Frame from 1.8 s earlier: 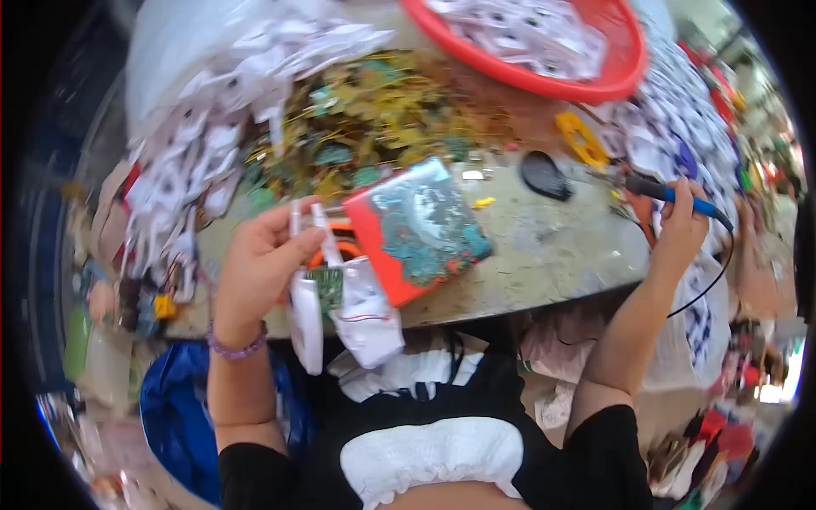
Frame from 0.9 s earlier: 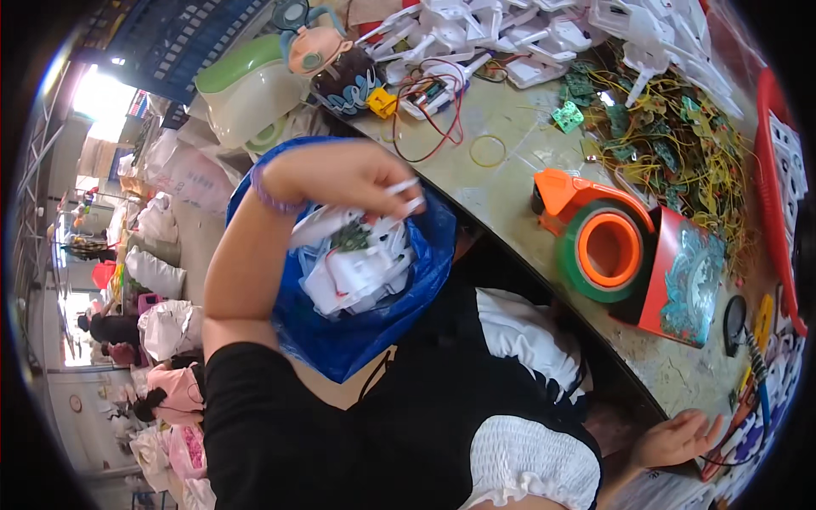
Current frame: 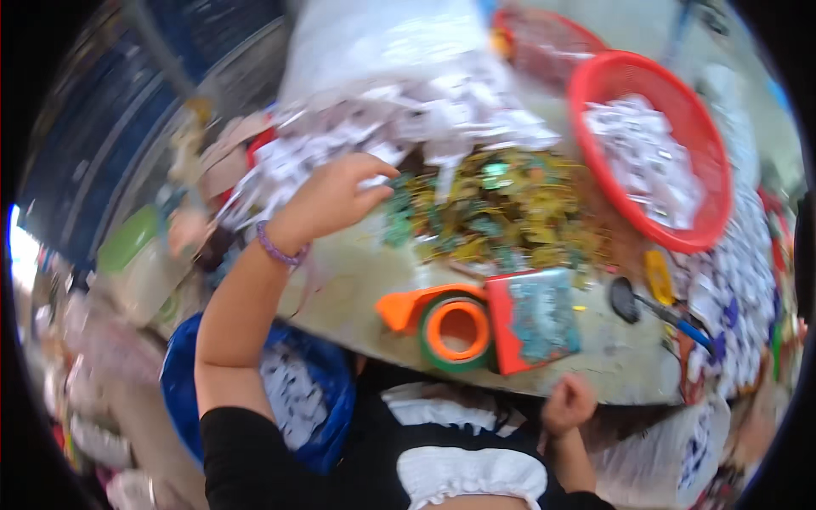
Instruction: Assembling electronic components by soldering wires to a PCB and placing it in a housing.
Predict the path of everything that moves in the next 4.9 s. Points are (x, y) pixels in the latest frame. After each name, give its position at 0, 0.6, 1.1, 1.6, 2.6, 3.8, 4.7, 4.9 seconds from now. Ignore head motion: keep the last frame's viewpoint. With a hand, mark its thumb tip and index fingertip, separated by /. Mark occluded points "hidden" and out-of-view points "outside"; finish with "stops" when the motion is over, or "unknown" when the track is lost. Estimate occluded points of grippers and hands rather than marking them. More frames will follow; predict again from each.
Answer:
white plastic housing half with antenna: hidden (447, 130) (473, 236) (452, 319) (463, 338) (452, 304) (455, 295) (457, 297)
green circuit board with yellow wires: hidden hidden hidden hidden (550, 287) (554, 318) (527, 312) (523, 311)
left hand: (378, 199)/(384, 179) (417, 146)/(432, 108) (437, 286)/(445, 206) (412, 300)/(403, 229) (509, 293)/(540, 273) (442, 357)/(468, 353) (482, 340)/(483, 328) (482, 337)/(484, 324)
right hand: (556, 380)/(559, 377) (543, 366)/(547, 358) (554, 366)/(576, 354) (470, 349)/(471, 333) (553, 334)/(578, 291) (535, 326)/(557, 291) (504, 337)/(511, 318) (505, 347)/(513, 334)

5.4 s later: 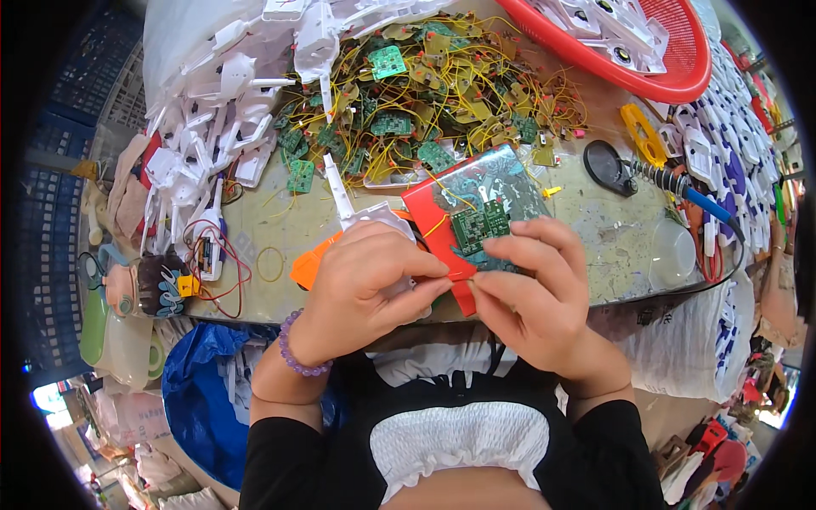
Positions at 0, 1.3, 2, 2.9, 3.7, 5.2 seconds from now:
blue-handled soldering iron: (685, 191) (685, 191) (685, 191) (633, 348) (572, 353) (480, 194)
white plastic housing half with antenna: (377, 224) (405, 261) (373, 238) (371, 235) (373, 233) (399, 268)
green circuit board with yellow wires: (481, 227) (455, 228) (441, 243) stops
left hand: (437, 282)/(437, 268) (430, 271)/(452, 252) (432, 284)/(440, 268) (437, 286)/(446, 272) (438, 292)/(443, 273) (411, 318)/(401, 289)
right hand: (482, 291)/(489, 279) (475, 236)/(457, 178) (593, 222)/(608, 190) (683, 412)/(681, 387) (604, 420)/(609, 375) (470, 238)/(464, 213)

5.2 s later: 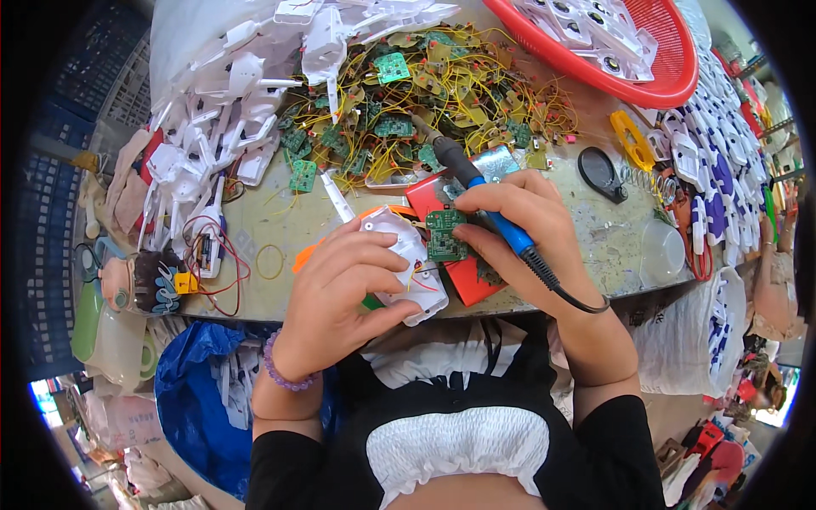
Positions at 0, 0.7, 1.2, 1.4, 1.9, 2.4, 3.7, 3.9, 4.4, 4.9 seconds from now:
blue-handled soldering iron: (478, 189) (480, 191) (483, 192) (481, 190) (658, 189) (691, 268) (681, 339) (680, 339) (685, 328) (632, 293)
white plastic housing half with antenna: (400, 261) (398, 256) (397, 234) (398, 256) (408, 274) stops
left hand: (411, 311)/(403, 280) (410, 291)/(413, 274) (435, 270)/(434, 261) (434, 270)/(435, 261) (480, 356)/(507, 344) (555, 276)/(560, 262) (606, 278)/(608, 274) (605, 278)/(607, 273) (587, 322)/(609, 303) (432, 287)/(436, 228)
right hand: (468, 233)/(464, 207) (467, 233)/(465, 205) (467, 234)/(465, 207) (467, 234)/(464, 206) (664, 230)/(662, 189) (696, 312)/(699, 283) (703, 364)/(688, 354) (703, 363)/(687, 354) (711, 345)/(697, 338) (689, 302)/(665, 300)

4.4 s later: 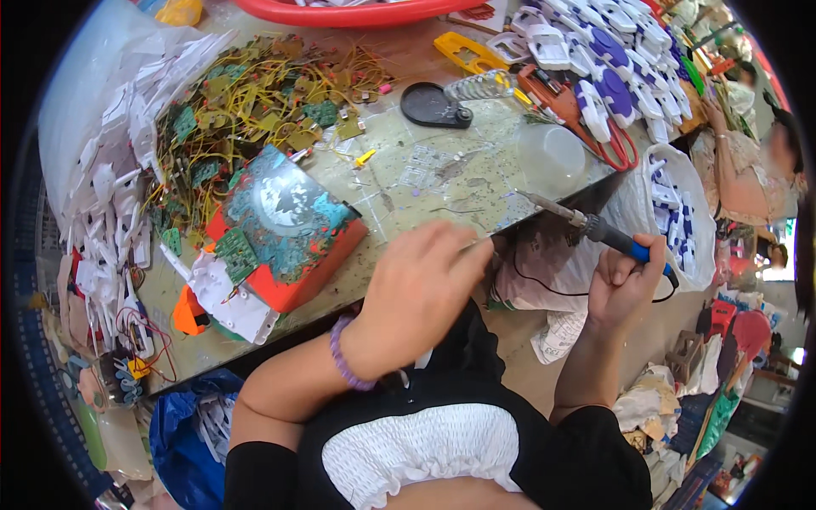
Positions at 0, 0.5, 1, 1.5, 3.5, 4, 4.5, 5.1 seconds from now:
blue-handled soldering iron: (609, 236) (495, 223) (418, 223) (415, 227) (415, 235) (405, 238) (420, 233) (427, 223)
green circuit board with yellow wires: (236, 255) (236, 255) (249, 259) (251, 260) (254, 259) (255, 258) (256, 259) (245, 260)
left hand: (463, 275)/(478, 245) (256, 304)/(224, 254) (263, 283)/(248, 237) (263, 282)/(250, 238) (264, 283)/(250, 239) (265, 282)/(250, 238) (265, 282)/(251, 239) (268, 293)/(236, 239)
right hand: (661, 242)/(637, 242) (582, 205)/(545, 216) (495, 179)/(463, 204) (487, 176)/(452, 205) (495, 208)/(457, 218) (484, 210)/(447, 223) (505, 209)/(465, 215) (511, 198)/(471, 206)

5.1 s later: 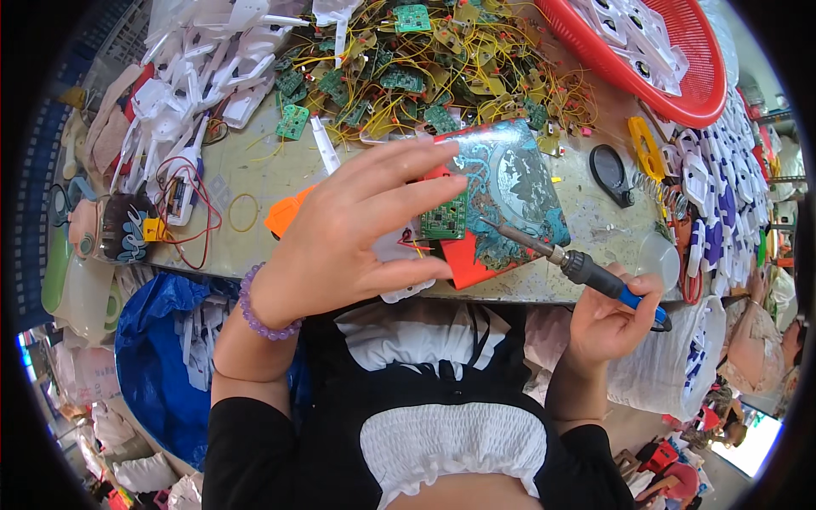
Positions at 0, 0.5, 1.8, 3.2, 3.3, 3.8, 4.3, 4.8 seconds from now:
blue-handled soldering iron: (592, 275) (601, 280) (610, 294) (607, 280) (608, 283) (641, 286) (717, 242) (681, 209)
green circuit board with yellow wires: (442, 212) (445, 209) (450, 209) (453, 205) (454, 207) (461, 206) (445, 213) (445, 213)
left hand: (441, 258)/(454, 187) (409, 238)/(419, 220) (439, 242)/(443, 232) (438, 244)/(443, 232) (438, 244)/(442, 235) (441, 243)/(444, 233) (422, 273)/(419, 221) (397, 226)/(445, 182)
right hand: (660, 298)/(632, 286) (662, 300)/(637, 291) (672, 383)/(656, 325) (676, 373)/(660, 311) (675, 376)/(657, 314) (689, 370)/(675, 318) (744, 248)/(730, 243) (658, 243)/(669, 235)

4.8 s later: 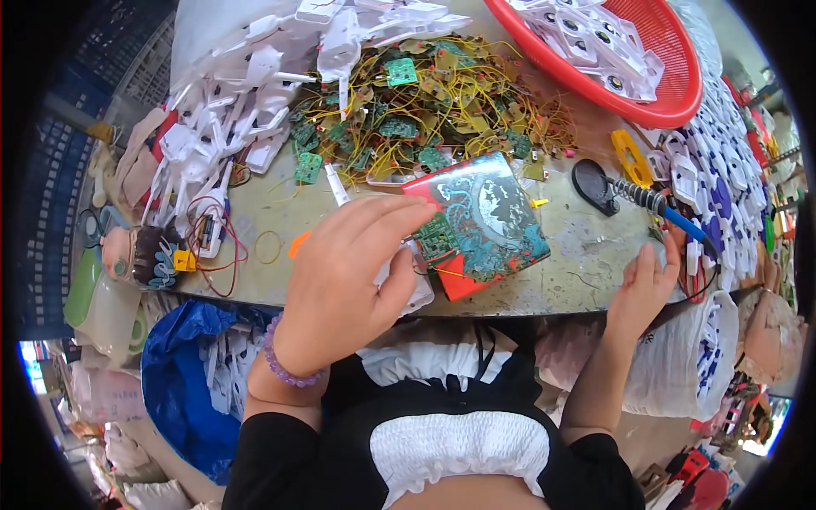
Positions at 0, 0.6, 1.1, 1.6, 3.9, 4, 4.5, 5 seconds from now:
green circuit board with yellow wires: (435, 236) (436, 238) (439, 237) (436, 256) (386, 266) (383, 266) (382, 275) (377, 263)
left hand: (395, 249)/(430, 211) (406, 283)/(435, 234) (423, 223)/(419, 201) (434, 247)/(425, 221) (362, 258)/(369, 245) (361, 259)/(369, 245) (355, 269)/(363, 260) (348, 277)/(349, 264)
right hand: (646, 245)/(658, 236) (479, 288)/(483, 274) (460, 281)/(459, 268) (453, 294)/(449, 280) (435, 295)/(423, 278) (438, 296)/(423, 277) (436, 282)/(427, 268) (440, 237)/(432, 226)

